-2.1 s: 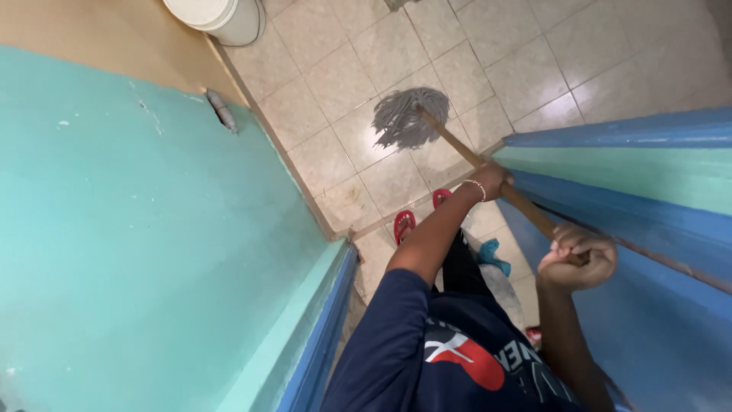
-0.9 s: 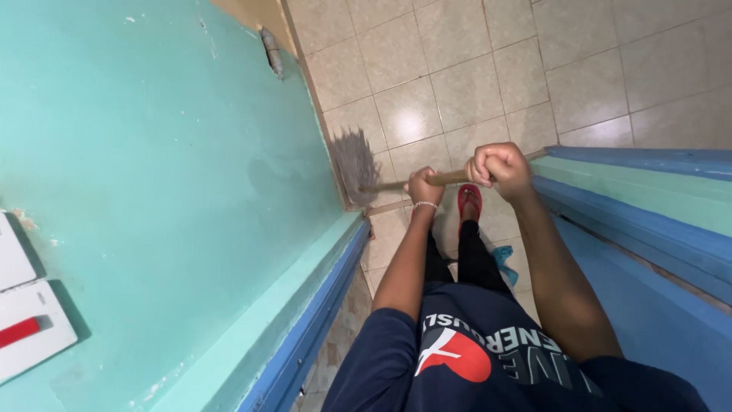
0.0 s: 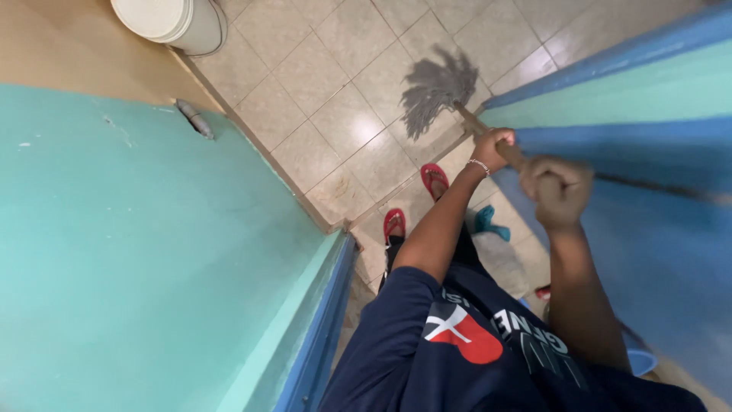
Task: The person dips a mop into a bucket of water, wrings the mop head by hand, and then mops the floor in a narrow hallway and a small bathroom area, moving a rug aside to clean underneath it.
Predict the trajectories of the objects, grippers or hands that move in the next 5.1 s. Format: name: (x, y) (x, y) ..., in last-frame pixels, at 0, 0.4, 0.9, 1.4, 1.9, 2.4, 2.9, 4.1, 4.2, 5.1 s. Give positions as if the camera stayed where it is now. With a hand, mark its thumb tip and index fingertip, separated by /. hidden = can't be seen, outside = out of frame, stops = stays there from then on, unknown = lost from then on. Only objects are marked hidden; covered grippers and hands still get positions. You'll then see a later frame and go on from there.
grey string mop with wooden handle: (471, 120) (430, 201) (389, 225) (477, 157) (423, 151) (351, 210) (389, 215) (440, 203) (440, 198) (508, 101)
left hand: (519, 148)/(504, 146) (492, 211)/(489, 205) (446, 219)/(444, 221) (521, 189)/(516, 189) (480, 185)/(483, 180) (411, 198)/(407, 202) (444, 200)/(441, 203) (477, 191)/(473, 195) (469, 189)/(465, 196) (545, 143)/(522, 140)
right hand: (543, 174)/(534, 186) (564, 223)/(551, 239) (515, 230)/(510, 244) (578, 255)/(567, 264) (562, 227)/(556, 235) (456, 191)/(460, 206) (488, 196)/(498, 212) (558, 211)/(567, 222) (548, 226)/(556, 230) (563, 182)/(558, 190)

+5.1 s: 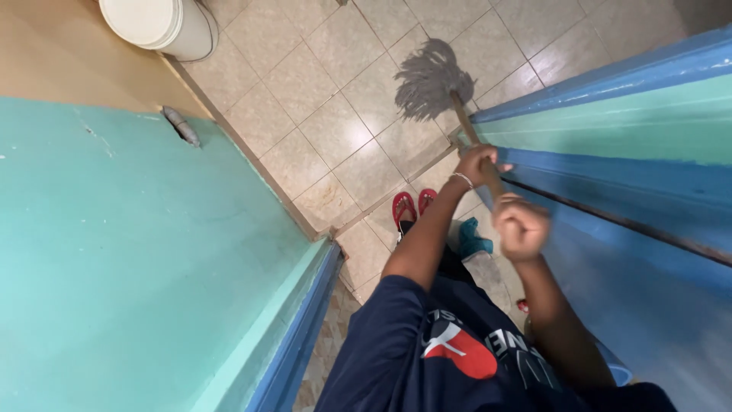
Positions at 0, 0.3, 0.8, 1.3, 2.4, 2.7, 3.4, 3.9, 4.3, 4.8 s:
grey string mop with wooden handle: (469, 130) (456, 173) (401, 199) (389, 202) (359, 203) (363, 205) (380, 306) (323, 377) (321, 356) (349, 331)
left hand: (509, 169)/(488, 165) (512, 196)/(503, 190) (448, 199)/(445, 200) (424, 200)/(425, 193) (383, 185)/(384, 179) (380, 184)/(380, 177) (359, 300)/(359, 299) outside outside (419, 400)/(419, 406)
right hand: (508, 216)/(503, 223) (594, 190)/(575, 213) (494, 185)/(490, 199) (448, 178)/(447, 195) (400, 118)/(404, 133) (385, 83)/(394, 103) (306, 310)/(319, 314) outside outside outside

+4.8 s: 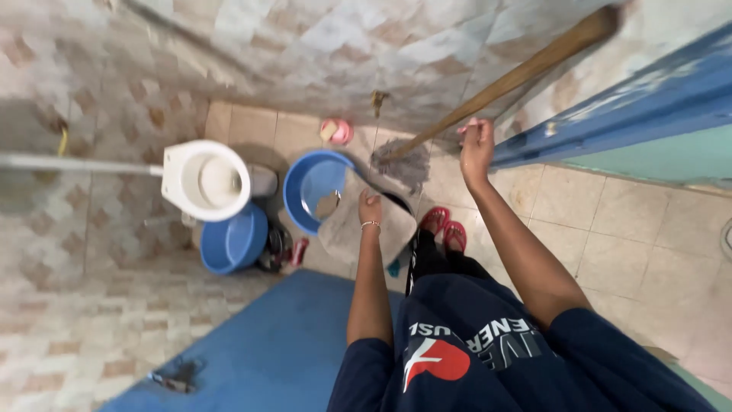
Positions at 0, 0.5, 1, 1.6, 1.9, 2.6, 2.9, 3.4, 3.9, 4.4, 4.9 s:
grey-beige floor mat: (357, 227) (357, 227) (355, 223) (336, 239) (341, 230) (478, 230) (540, 267) (583, 298) (536, 237) stops
left hand: (379, 192)/(370, 182) (378, 248)/(371, 243) (376, 262)/(373, 261) (343, 289)/(368, 265) (307, 298)/(319, 272) (402, 235)/(399, 242) (477, 246)/(471, 249) (521, 269)/(510, 269) (555, 318)/(539, 320) (572, 279)/(568, 280) (570, 261)/(569, 263)
right hand: (471, 124)/(467, 128) (390, 208)/(394, 205) (396, 226)/(405, 220) (339, 233)/(338, 235) (361, 220)/(357, 221) (550, 217)/(535, 211) (623, 299)/(609, 283) (650, 324)/(648, 318) (668, 340)/(671, 336) (610, 324)/(608, 317) (617, 348)/(619, 342)

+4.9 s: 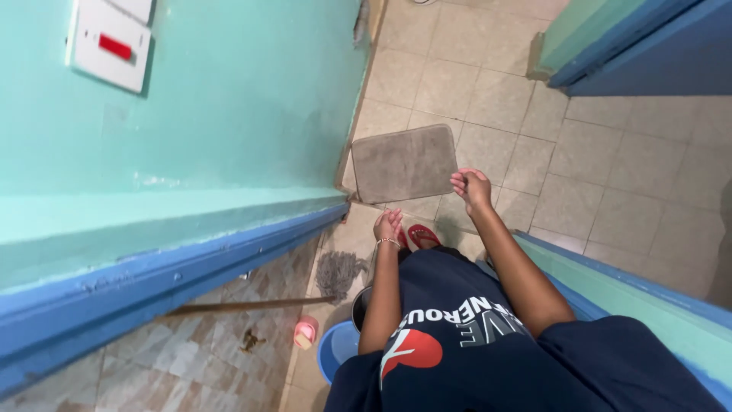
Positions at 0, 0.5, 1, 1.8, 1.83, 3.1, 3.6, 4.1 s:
left hand: (386, 207)/(390, 203) (365, 172)/(368, 172) (355, 164)/(359, 164) (448, 84)/(455, 91) (447, 81)/(456, 89) (524, 61)/(525, 77) (588, 111)/(582, 126) (588, 130)/(573, 130)
right hand: (466, 173)/(461, 170) (476, 172)/(472, 169) (483, 168)/(479, 163) (536, 89)/(533, 85) (537, 87)/(533, 83) (553, 109)/(545, 97) (579, 173)/(583, 156) (533, 169)/(550, 162)

